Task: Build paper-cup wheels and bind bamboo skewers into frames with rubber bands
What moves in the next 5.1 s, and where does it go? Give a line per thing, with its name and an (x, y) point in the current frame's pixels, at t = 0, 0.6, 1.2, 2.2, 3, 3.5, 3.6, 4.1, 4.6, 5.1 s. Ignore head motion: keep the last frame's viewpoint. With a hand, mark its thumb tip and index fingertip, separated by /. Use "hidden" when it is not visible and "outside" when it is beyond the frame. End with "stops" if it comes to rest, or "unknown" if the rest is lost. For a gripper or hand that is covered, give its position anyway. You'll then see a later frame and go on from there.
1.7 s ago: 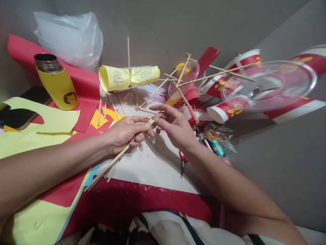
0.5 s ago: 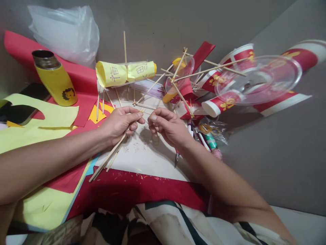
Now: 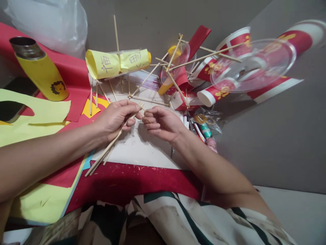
pair of bamboo skewers: (113, 142) (109, 146) (113, 146) (113, 148) (111, 146) (110, 148) (107, 148) (106, 147) (112, 142) (120, 138)
yellow rubber band: (142, 112) (142, 112) (140, 111) (146, 117) (136, 112) (145, 111) (144, 113) (137, 105) (136, 104) (132, 96)
left hand: (141, 110)/(138, 110) (142, 116)/(140, 118) (140, 111)/(138, 112) (146, 119)/(143, 125) (137, 108)/(134, 112) (145, 114)/(143, 118) (144, 117)/(143, 119) (139, 111)/(135, 108) (135, 105)/(133, 104) (135, 99)/(131, 100)
right hand: (145, 112)/(153, 116) (134, 106)/(147, 110) (141, 116)/(144, 117) (142, 115)/(147, 113) (138, 118)/(140, 121) (142, 112)/(143, 113) (141, 112)/(143, 112) (140, 107)/(142, 113) (142, 110)/(136, 110) (113, 133)/(127, 140)

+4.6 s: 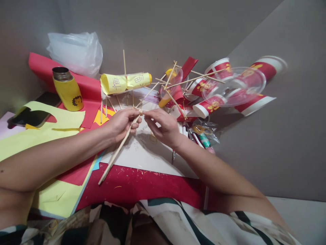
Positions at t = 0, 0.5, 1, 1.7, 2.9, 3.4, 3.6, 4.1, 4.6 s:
pair of bamboo skewers: (121, 145) (128, 141) (142, 141) (126, 135) (109, 131) (111, 132) (109, 133) (106, 134) (105, 136)
yellow rubber band: (142, 114) (138, 108) (140, 108) (135, 103) (126, 106) (125, 106) (128, 107) (123, 110) (121, 110)
left hand: (141, 115)/(140, 114) (141, 110)/(138, 111) (141, 114)/(140, 111) (135, 110)/(136, 107) (125, 106)/(129, 109) (125, 104)/(129, 108) (128, 106)/(129, 109) (125, 108)/(124, 110) (123, 109)/(122, 111)
right hand: (146, 119)/(141, 119) (123, 136)/(133, 144) (139, 133)/(142, 136) (137, 126)/(140, 129) (144, 111)/(140, 112) (143, 114)/(138, 113) (143, 117)/(139, 117) (136, 121)/(131, 125) (134, 119)/(133, 123)

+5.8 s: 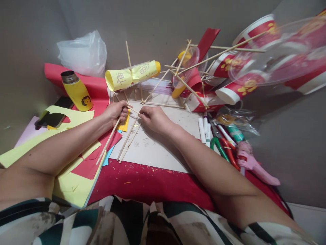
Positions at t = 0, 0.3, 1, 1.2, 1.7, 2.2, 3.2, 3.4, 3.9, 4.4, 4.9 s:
pair of bamboo skewers: (112, 133) (110, 134) (112, 133) (111, 133) (111, 132) (111, 129) (112, 134) (122, 134) (126, 137) (131, 118) (136, 107)
single bamboo skewer: (130, 142) (130, 142) (130, 142) (130, 142) (130, 142) (130, 142) (130, 142) (130, 142) (130, 142) (135, 143) (154, 136)
yellow rubber band: (127, 108) (127, 109) (129, 106) (130, 107) (128, 104) (126, 104) (125, 108) (123, 110) (123, 113) (124, 117) (125, 122)
left hand: (129, 108)/(129, 106) (129, 109)/(130, 107) (129, 106)/(128, 106) (130, 107)/(129, 106) (128, 106)/(126, 103) (125, 105)/(124, 100) (125, 108)/(126, 112) (122, 110)/(120, 115) (142, 118)/(142, 119) (138, 109)/(142, 108) (142, 93)/(142, 96)
right hand: (140, 116)/(140, 120) (139, 117)/(141, 122) (144, 113)/(140, 113) (145, 114)/(141, 116) (148, 115)/(144, 113) (158, 113)/(160, 113) (158, 118)/(158, 118) (156, 119)/(156, 120) (143, 119)/(147, 122) (138, 118)/(147, 122) (146, 119)/(147, 121)

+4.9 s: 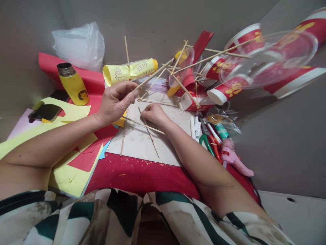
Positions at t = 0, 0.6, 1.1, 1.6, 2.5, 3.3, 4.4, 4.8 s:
pair of bamboo skewers: (133, 102) (133, 91) (126, 110) (124, 114) (116, 126) (111, 128) (114, 131) (116, 132)
single bamboo skewer: (149, 132) (167, 103) (154, 106) (155, 111) (141, 122) (125, 137) stops
yellow rubber band: (122, 117) (115, 123) (109, 127) (99, 137) (98, 153) (86, 150) (86, 151) (91, 153)
yellow rubber band: hidden hidden hidden hidden hidden (159, 125) (147, 109) (146, 105)
left hand: (139, 89)/(139, 92) (139, 94)/(140, 92) (143, 95)/(147, 92) (147, 91)/(151, 91) (148, 91)/(141, 102) (137, 111)/(139, 112) (144, 114)/(146, 114) (145, 113)/(143, 115)
right hand: (142, 115)/(143, 117) (163, 80)/(167, 83) (148, 95)/(144, 84) (152, 93)/(145, 81) (137, 101)/(133, 84) (163, 122)/(160, 121) (146, 110)/(150, 110) (151, 105)/(147, 99)

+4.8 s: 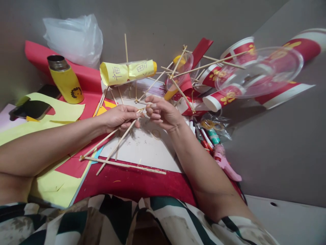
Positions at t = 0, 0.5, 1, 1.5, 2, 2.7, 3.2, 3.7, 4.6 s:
yellow rubber band: (83, 158) (85, 159) (86, 159) (84, 158) (83, 158) (80, 157) (79, 157) (84, 161) (88, 165)
yellow rubber band: (145, 108) (141, 112) (143, 112) (147, 107) (143, 111) (144, 115) (144, 116) (144, 115) (140, 108)
left hand: (143, 117)/(141, 118) (142, 114)/(140, 117) (143, 114)/(140, 117) (142, 117)/(145, 119) (141, 115)/(143, 120) (144, 121)/(145, 125) (144, 121)/(139, 128) (145, 121)/(144, 116) (139, 114)/(136, 110)
right hand: (150, 108)/(145, 101) (142, 113)/(149, 116) (146, 114)/(149, 116) (153, 102)/(147, 94) (142, 115)/(139, 110) (143, 118)/(142, 116) (143, 120)/(140, 115) (143, 124)/(146, 122) (144, 112)/(141, 113)

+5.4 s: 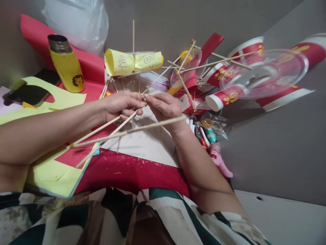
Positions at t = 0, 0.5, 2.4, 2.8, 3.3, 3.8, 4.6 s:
pair of bamboo skewers: (106, 125) (109, 129) hidden (107, 131) (110, 128) (115, 126) (119, 122)
single bamboo skewer: (112, 134) (120, 137) hidden (117, 135) (119, 131) (125, 130) (134, 126)
yellow rubber band: (72, 146) (80, 147) hidden (77, 158) (81, 155) (89, 156) (100, 153)
yellow rubber band: (144, 99) (154, 107) (145, 109) (142, 101) (145, 97) (142, 95) (143, 87)
left hand: (145, 109)/(143, 104) (154, 116)/(149, 116) unknown
right hand: (149, 105)/(141, 101) (154, 113)/(154, 109) (145, 107)/(147, 108) (144, 104)/(142, 105) (151, 93)/(153, 98) (142, 101)/(141, 107) (133, 116)/(128, 115)

